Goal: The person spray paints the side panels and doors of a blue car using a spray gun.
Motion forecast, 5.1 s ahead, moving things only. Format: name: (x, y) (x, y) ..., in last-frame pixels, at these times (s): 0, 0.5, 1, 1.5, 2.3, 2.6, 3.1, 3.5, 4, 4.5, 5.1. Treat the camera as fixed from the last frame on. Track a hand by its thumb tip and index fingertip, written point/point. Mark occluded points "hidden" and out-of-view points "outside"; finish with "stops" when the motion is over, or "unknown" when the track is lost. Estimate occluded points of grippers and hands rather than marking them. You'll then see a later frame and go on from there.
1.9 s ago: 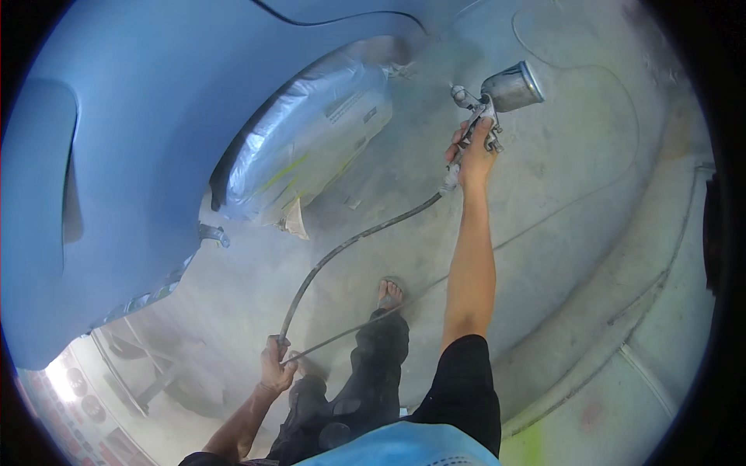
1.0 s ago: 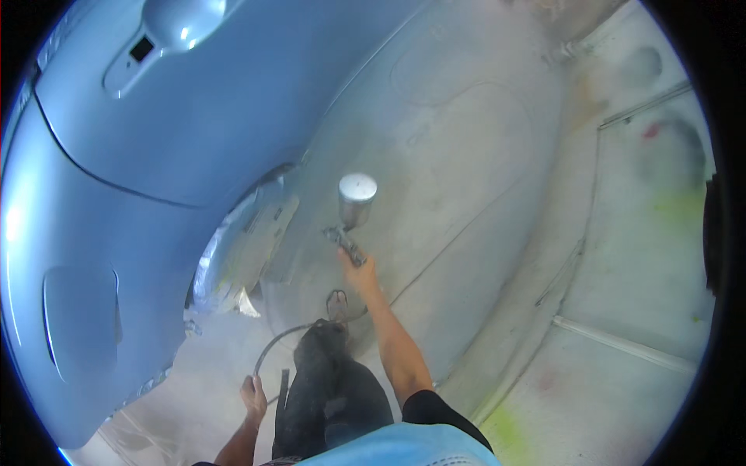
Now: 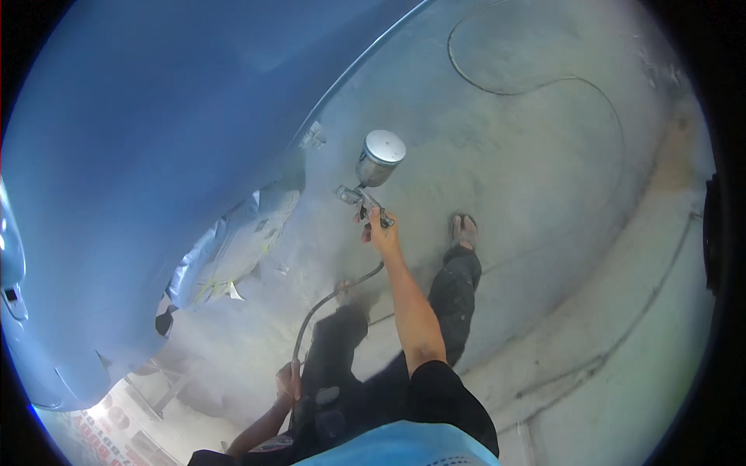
metal spray gun with paint cup: (365, 190) (485, 72) (482, 72) (379, 138) (449, 79) (514, 56) (433, 104) (327, 194) (433, 72) (486, 37) (406, 93)
black air hose: (326, 299) (414, 204) (408, 182) (359, 215) (402, 196) (428, 172) (426, 199) (416, 210) (439, 193) (436, 166) (430, 191)
left hand: (296, 358)/(299, 374) (392, 297)/(388, 309) (370, 249)/(361, 260) (320, 264)/(316, 278) (362, 264)/(353, 271) (381, 226)/(370, 217) (376, 218)/(365, 220) (381, 231)/(372, 230) (387, 226)/(377, 228) (385, 209)/(381, 211) (383, 217)/(377, 216)
right hand: (372, 205)/(361, 210) (491, 81)/(473, 92) (482, 84)/(470, 90) (385, 162)/(386, 157) (457, 94)/(442, 101) (510, 62)/(496, 67) (439, 124)/(433, 128) (343, 214)/(346, 201) (442, 90)/(432, 98) (484, 37)/(476, 47) (414, 114)/(411, 119)

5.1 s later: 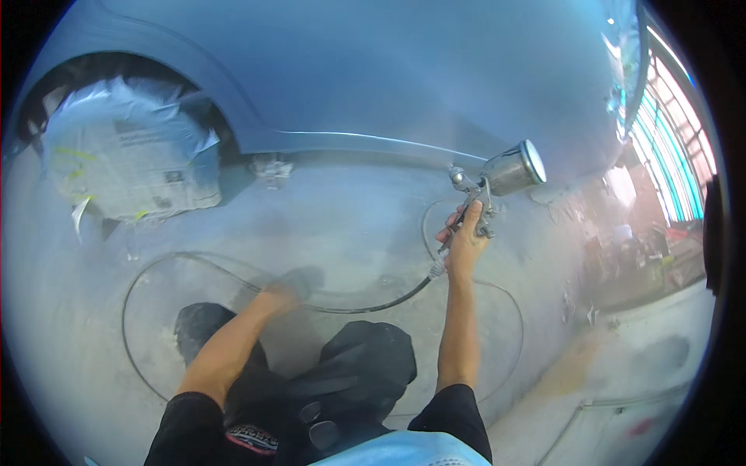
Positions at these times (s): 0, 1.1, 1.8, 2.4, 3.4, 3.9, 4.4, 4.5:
metal spray gun with paint cup: (485, 184) (507, 180) (550, 196) (546, 109) (557, 168) (555, 186) (512, 171) (483, 162)
black air hose: (367, 310) (388, 299) (423, 292) (397, 317) (427, 289) (436, 271) (369, 333) (335, 350)
left hand: (300, 304)/(291, 300) (317, 298)/(300, 298) (341, 299)/(328, 297) (332, 320)/(319, 315) (347, 296)/(331, 294) (338, 290)/(322, 296) (234, 387)/(223, 387) (208, 406)/(201, 406)
right hand: (479, 203)/(461, 210) (503, 191)/(487, 197) (551, 199)/(535, 205) (551, 152)/(495, 170) (558, 177)/(537, 185) (552, 184)/(540, 192) (501, 187)/(495, 198) (473, 189)/(468, 199)

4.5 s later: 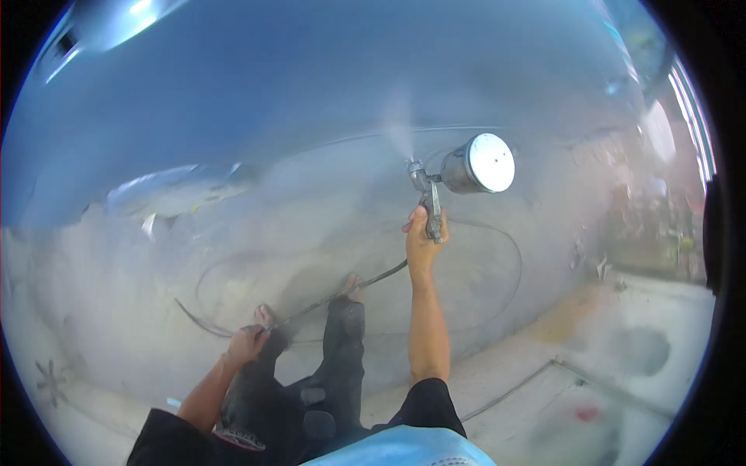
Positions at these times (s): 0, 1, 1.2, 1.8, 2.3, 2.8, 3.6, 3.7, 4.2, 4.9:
metal spray gun with paint cup: (436, 181) (328, 190) (427, 179) (467, 168) (460, 171) (314, 170) (286, 158) (341, 154) (514, 139) (561, 155)
black air hose: (344, 292) (275, 309) (312, 302) (338, 275) (333, 280) (267, 288) (252, 282) (267, 278) (354, 255) (376, 257)
left hand: (269, 333)/(265, 334) (218, 363)/(217, 365) (235, 355)/(231, 355) (255, 314)/(251, 316) (242, 318)/(239, 319) (214, 330)/(213, 332) (203, 333)/(203, 335) (207, 328)/(207, 330) (245, 300)/(244, 302) (252, 292)/(251, 293)
right hand: (420, 207)/(420, 210) (309, 236)/(311, 230) (417, 208)/(403, 211) (463, 176)/(450, 181) (449, 185)/(441, 192) (301, 202)/(308, 204) (273, 185)/(279, 190) (328, 176)/(325, 185) (507, 150)/(490, 160) (553, 160)/(535, 170)

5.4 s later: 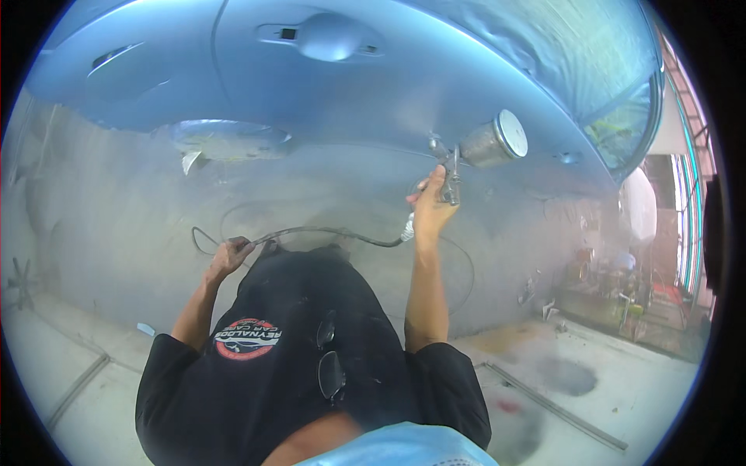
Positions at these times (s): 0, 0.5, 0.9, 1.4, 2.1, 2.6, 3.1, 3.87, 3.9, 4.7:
metal spray gun with paint cup: (455, 156) (256, 104) (446, 134) (559, 182) (568, 185) (454, 138) (263, 93) (510, 149) (511, 149) (523, 144)
black air hose: (326, 230) (254, 228) (321, 226) (422, 232) (405, 238) (306, 227) (244, 211) (344, 214) (347, 214) (362, 218)
left hand: (253, 245)/(248, 247) (224, 258)/(221, 263) (248, 251)/(243, 253) (322, 240)/(316, 242) (288, 241)/(278, 249) (215, 244)/(211, 251) (195, 248)/(195, 255) (231, 230)/(229, 238) (234, 229)/(232, 236) (249, 211)/(249, 217)
right hand: (439, 166)/(430, 173) (247, 134)/(256, 144) (433, 150)/(421, 155) (555, 185)/(540, 189) (562, 188)/(547, 194) (434, 147)/(422, 158) (228, 129)/(246, 140) (500, 158)/(483, 165) (502, 157)/(485, 165) (517, 152)/(502, 161)

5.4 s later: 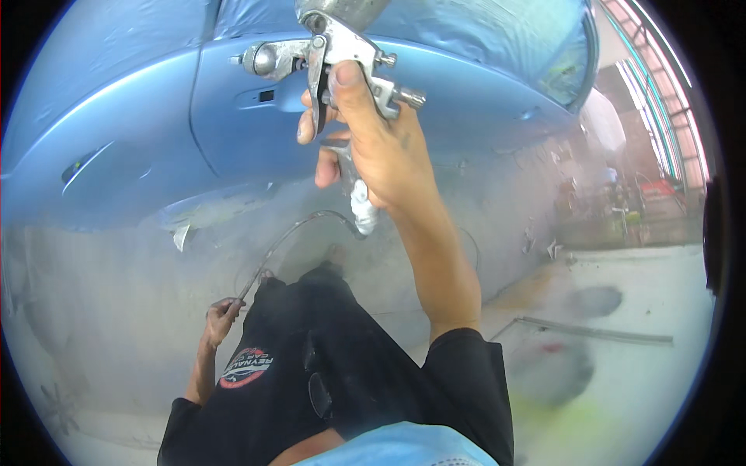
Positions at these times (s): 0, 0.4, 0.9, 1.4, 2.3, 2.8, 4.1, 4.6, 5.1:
metal spray gun with paint cup: (336, 44) (518, 88) (560, 118) (563, 111) (369, 278) (285, 360) (427, 397) (513, 317) (567, 268)
black air hose: (294, 226) (393, 235) (453, 207) (435, 229) (263, 312) (227, 357) (283, 300) (380, 277) (443, 231)
left hand: (241, 303)/(245, 307) (275, 287)/(277, 292) (336, 253)/(335, 261) (311, 267)/(310, 276) (203, 384)/(210, 396) (175, 384)/(180, 399) (226, 307)/(210, 313) (332, 276)/(313, 293) (422, 238)/(396, 250)
right hand: (354, 54)/(317, 80) (521, 95)/(504, 111) (558, 115)/(549, 124) (562, 113)/(552, 122) (349, 346)/(334, 312) (274, 386)/(273, 373) (410, 414)/(399, 405) (503, 331)/(498, 324) (564, 275)/(554, 272)

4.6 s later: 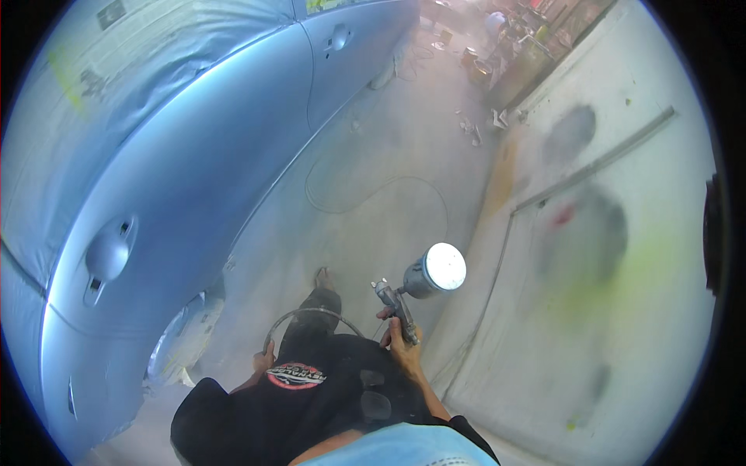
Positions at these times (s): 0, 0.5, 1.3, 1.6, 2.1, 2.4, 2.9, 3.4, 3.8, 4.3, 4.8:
metal spray gun with paint cup: (400, 295) (455, 174) (451, 174) (459, 183) (440, 172) (426, 171) (421, 172) (414, 174) (353, 186) (381, 172) (433, 152)
black air hose: (312, 310) (332, 231) (404, 245) (421, 250) (423, 230) (406, 233) (387, 233) (389, 229) (368, 242) (376, 235) (402, 214)
left hand: (272, 341)/(274, 359) (310, 260)/(303, 282) (378, 284)/(371, 303) (400, 270)/(392, 287) (411, 257)/(403, 270) (383, 256)/(379, 267) (365, 247)/(357, 253) (368, 251)/(363, 260) (355, 266)/(354, 278) (355, 258)/(355, 269) (378, 245)/(375, 255)
right hand: (393, 319)/(386, 312) (453, 188)/(443, 191) (447, 190)/(444, 187) (457, 200)/(454, 200) (441, 180)/(439, 187) (426, 176)/(423, 180) (417, 175)/(415, 178) (412, 179)/(408, 184) (357, 198)/(355, 198) (386, 177)/(378, 185) (439, 154)/(428, 160)

